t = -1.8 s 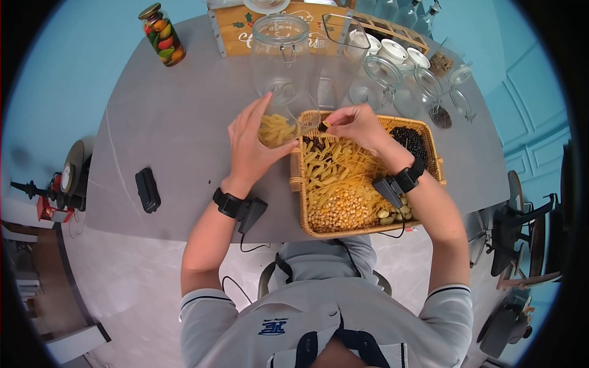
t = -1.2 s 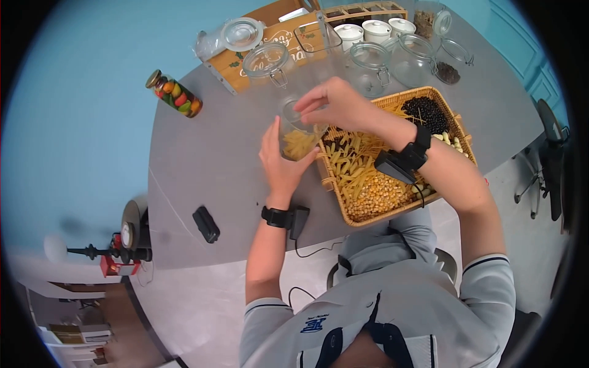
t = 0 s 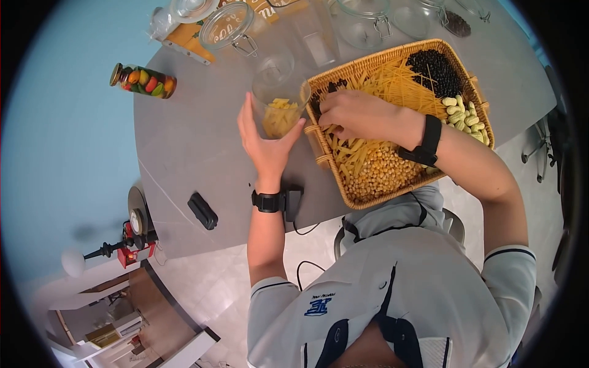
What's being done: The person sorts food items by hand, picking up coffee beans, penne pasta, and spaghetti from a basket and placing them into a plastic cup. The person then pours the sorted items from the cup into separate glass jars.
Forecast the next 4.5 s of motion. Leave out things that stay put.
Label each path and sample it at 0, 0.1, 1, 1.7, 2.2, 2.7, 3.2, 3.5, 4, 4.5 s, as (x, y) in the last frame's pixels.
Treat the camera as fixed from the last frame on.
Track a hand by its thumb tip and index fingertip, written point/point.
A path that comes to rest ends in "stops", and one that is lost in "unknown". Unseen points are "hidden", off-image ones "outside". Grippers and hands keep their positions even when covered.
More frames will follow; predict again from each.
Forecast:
pinch of penne pasta: hidden hidden hidden (333, 111) (335, 94) (300, 76) hidden hidden hidden hidden
right hand: (339, 133)/(331, 126) (340, 132)/(333, 125) (306, 91)/(300, 76) (342, 112)/(333, 99) (339, 100)/(340, 92) (297, 89)/(291, 77) (353, 98)/(347, 78) (353, 112)/(343, 95) (349, 109)/(342, 100) (350, 95)/(343, 92)

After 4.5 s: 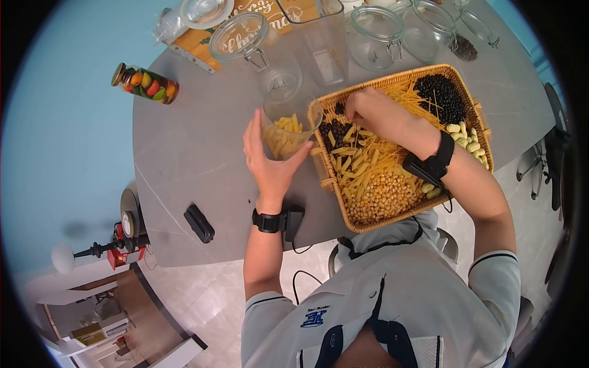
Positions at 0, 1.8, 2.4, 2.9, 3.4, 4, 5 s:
pinch of penne pasta: hidden (356, 116) (369, 88) hidden hidden hidden hidden
right hand: (357, 117)/(350, 114) (365, 116)/(354, 110) (380, 87)/(369, 80) (311, 115)/(299, 105) (345, 170)/(335, 143) (337, 170)/(338, 159) (295, 116)/(289, 103)

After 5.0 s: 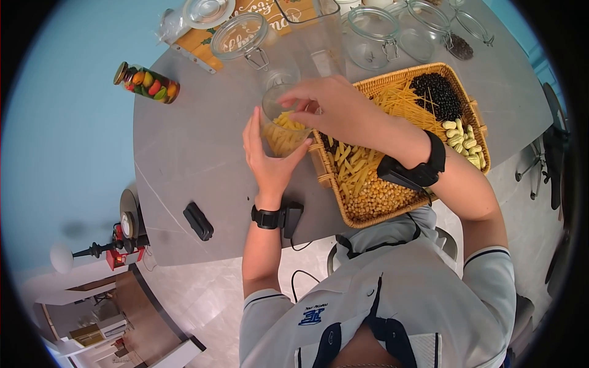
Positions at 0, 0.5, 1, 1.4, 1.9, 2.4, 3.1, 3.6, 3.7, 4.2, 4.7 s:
pinch of penne pasta: hidden hidden (341, 152) (317, 90) hidden hidden hidden hidden hidden hidden hidden
pinch of penne pasta: hidden hidden hidden hidden hidden hidden (342, 138) (336, 99) (327, 82) hidden hidden
right hand: (293, 112)/(287, 100) (349, 157)/(337, 153) (347, 157)/(338, 150) (317, 108)/(318, 91) (341, 132)/(341, 125) (347, 149)/(337, 139) (346, 142)/(338, 137) (339, 105)/(336, 98) (329, 92)/(325, 84) (322, 100)/(319, 89) (349, 125)/(341, 113)

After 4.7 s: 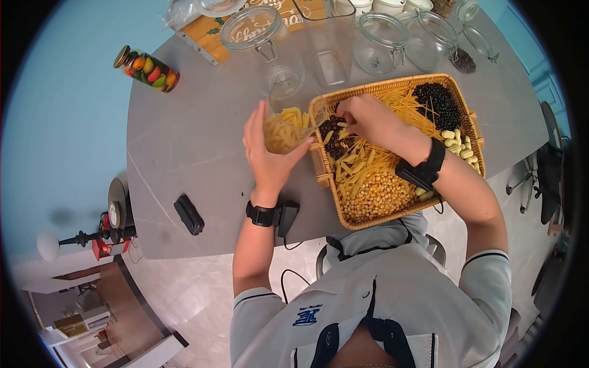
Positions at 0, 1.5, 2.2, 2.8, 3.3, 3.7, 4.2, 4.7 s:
pinch of penne pasta: hidden hidden hidden (329, 137) (333, 108) (310, 109) hidden hidden
right hand: (350, 126)/(343, 114) (347, 130)/(342, 127) (344, 145)/(340, 141) (337, 140)/(325, 133) (339, 113)/(332, 103) (313, 112)/(304, 100) (335, 106)/(330, 96) (340, 137)/(337, 131)

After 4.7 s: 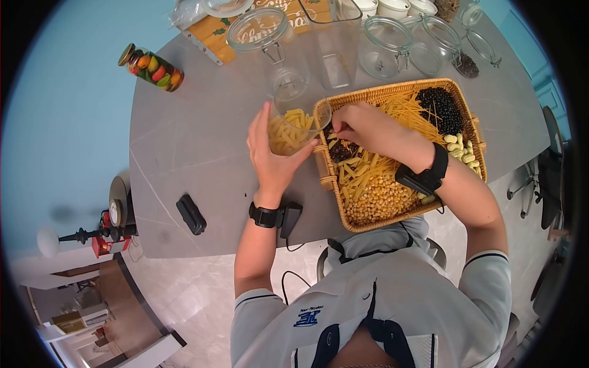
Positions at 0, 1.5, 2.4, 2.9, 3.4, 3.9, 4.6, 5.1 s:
clear plastic cup: (296, 123) (297, 123) (297, 123) (298, 123) (297, 124) (293, 120) (279, 7) outside
pile of penne pasta: (291, 131) (293, 130) (292, 131) (291, 131) (291, 132) (294, 129) (329, 28) outside
left hand: (313, 141)/(267, 103) (314, 142)/(268, 103) (314, 142)/(269, 103) (314, 142)/(269, 103) (313, 141)/(267, 103) (311, 140)/(259, 104) (282, 141)/(242, 108) (283, 137)/(258, 108)
right hand: (344, 139)/(341, 134) (378, 112)/(368, 102) (370, 108)/(362, 97) (320, 100)/(310, 87) (358, 125)/(355, 121) (314, 112)/(313, 79) (254, 45)/outside outside

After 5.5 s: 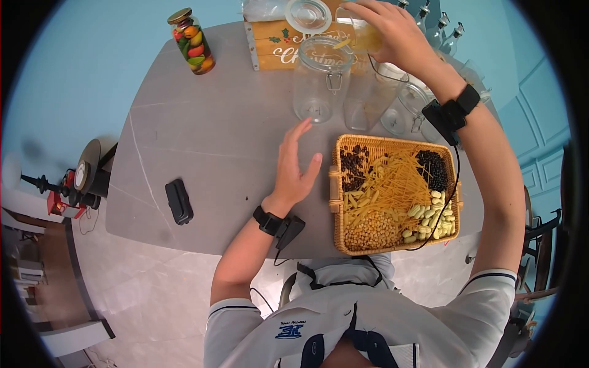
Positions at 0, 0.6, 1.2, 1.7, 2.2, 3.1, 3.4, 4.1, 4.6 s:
clear plastic cup: (361, 32) (350, 33) (387, 64) (314, 141) (313, 137) (318, 139) (320, 138) (327, 145) (322, 145)
pile of penne pasta: (368, 40) (319, 86) (318, 105) stops
handful of coffee beans: hidden hidden (353, 160) (348, 161) (344, 161) (340, 160) (341, 164) (385, 117) (332, 142)
left hand: (320, 154)/(307, 119) (318, 152)/(309, 122) (336, 173)/(305, 119) (338, 168)/(290, 118) (328, 159)/(289, 117) (329, 162)/(298, 118) (330, 163)/(299, 119) (336, 166)/(311, 120) (332, 164)/(303, 119)
right hand: (367, 46)/(346, 6) (364, 35)/(334, 11) (360, 60)/(389, 2) (344, 159)/(346, 106) (347, 175)/(345, 151) (341, 172)/(340, 153) (342, 173)/(341, 161) (378, 123)/(375, 123) (333, 142)/(324, 134)

